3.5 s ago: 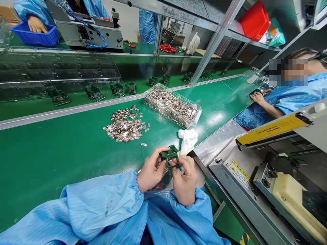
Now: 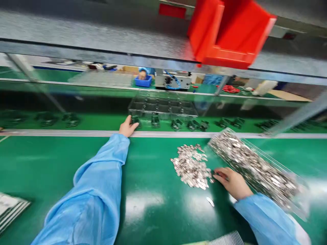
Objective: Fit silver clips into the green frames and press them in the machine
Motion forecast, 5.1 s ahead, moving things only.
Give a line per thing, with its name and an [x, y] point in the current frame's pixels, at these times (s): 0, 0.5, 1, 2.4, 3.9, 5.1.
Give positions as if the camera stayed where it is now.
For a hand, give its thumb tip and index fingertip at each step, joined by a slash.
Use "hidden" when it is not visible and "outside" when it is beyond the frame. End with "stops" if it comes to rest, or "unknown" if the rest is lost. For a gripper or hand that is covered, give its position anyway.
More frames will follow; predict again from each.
green plastic frame: [134, 120] [141, 121] stops
green plastic frame: [71, 120] [64, 116] [132, 145] outside outside outside
small silver clip: hidden hidden [221, 176] outside hidden hidden
left hand: [136, 125]/[129, 117] [74, 117]/[58, 114] [128, 148]/[121, 137] outside/[224, 225] outside outside/[246, 239]

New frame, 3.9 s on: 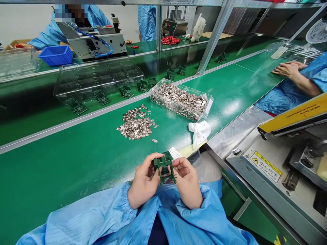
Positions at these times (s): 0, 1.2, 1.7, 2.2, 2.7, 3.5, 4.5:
green plastic frame: [165, 167] [179, 156] [187, 147] [186, 145] [183, 146] [186, 155] outside
ribbed sheet of silver pins: [174, 154] [174, 154] [175, 170] [176, 169] [163, 159] stops
left hand: [161, 168]/[162, 157] [179, 158]/[172, 147] [187, 150]/[179, 141] [183, 150]/[178, 139] [185, 150]/[178, 139] [184, 160]/[180, 148] outside
right hand: [166, 168]/[172, 166] [196, 169]/[191, 169] [185, 161]/[179, 167] [179, 170]/[174, 172] [191, 168]/[191, 171] [186, 156]/[185, 158] unknown

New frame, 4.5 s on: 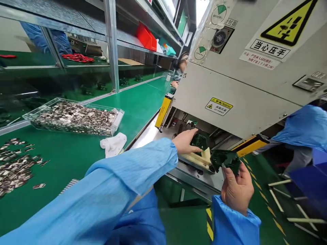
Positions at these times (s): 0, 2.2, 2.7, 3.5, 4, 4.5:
green plastic frame: [200, 142] hidden outside stops
green plastic frame: hidden hidden hidden outside outside [25, 217]
small silver clip: hidden hidden hidden [30, 190] [30, 208] hidden
right hand: [226, 165]/[239, 160] [37, 161]/[48, 160] unknown

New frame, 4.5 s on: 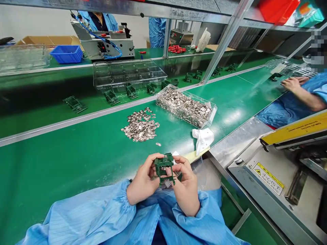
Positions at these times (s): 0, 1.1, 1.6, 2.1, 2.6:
green plastic frame: [165, 168] [167, 174] [180, 158] [181, 160] [184, 164]
left hand: [168, 177]/[164, 159] [166, 174]/[166, 163] [183, 162]/[175, 151] [182, 163]/[177, 152] [181, 167]/[180, 156]
right hand: [169, 169]/[168, 172] [173, 173]/[173, 175] [184, 174]/[183, 173] [192, 170]/[191, 170] [183, 164]/[184, 169]

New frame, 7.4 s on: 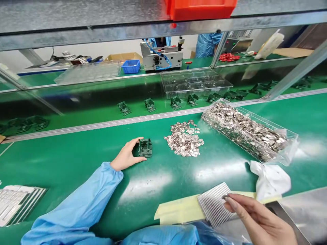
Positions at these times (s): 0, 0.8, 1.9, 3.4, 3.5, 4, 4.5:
green plastic frame: [145, 148] [208, 197] [203, 185] [245, 194] [245, 193] [245, 192] [228, 191]
ribbed sheet of silver pins: [217, 204] [217, 204] [217, 204] [222, 223] [221, 223] [210, 213] [229, 227]
left hand: [146, 158]/[144, 139] [213, 210]/[211, 189] [220, 199]/[210, 183] [257, 205]/[245, 184] [256, 205]/[245, 185] [255, 206]/[243, 183] [237, 201]/[226, 183]
right hand: [231, 206]/[227, 200] [215, 202]/[214, 206] [256, 231]/[251, 216] [233, 230]/[226, 239] [232, 229]/[224, 238] [219, 226]/[220, 242] [258, 236]/[251, 231]

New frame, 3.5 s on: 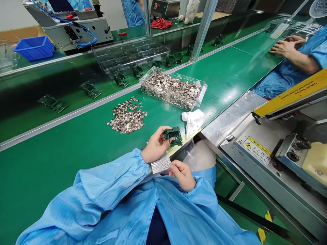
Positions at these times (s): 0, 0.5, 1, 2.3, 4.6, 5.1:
green plastic frame: hidden hidden hidden outside [24, 108] [51, 110]
green plastic frame: [173, 136] [173, 135] [160, 140] outside hidden hidden
left hand: [175, 140]/[172, 130] [175, 141]/[171, 130] [161, 144]/[157, 135] [275, 181]/[291, 151] [25, 107]/[4, 101] outside
right hand: [170, 164]/[169, 172] [171, 167]/[173, 176] [183, 158]/[181, 158] outside unknown

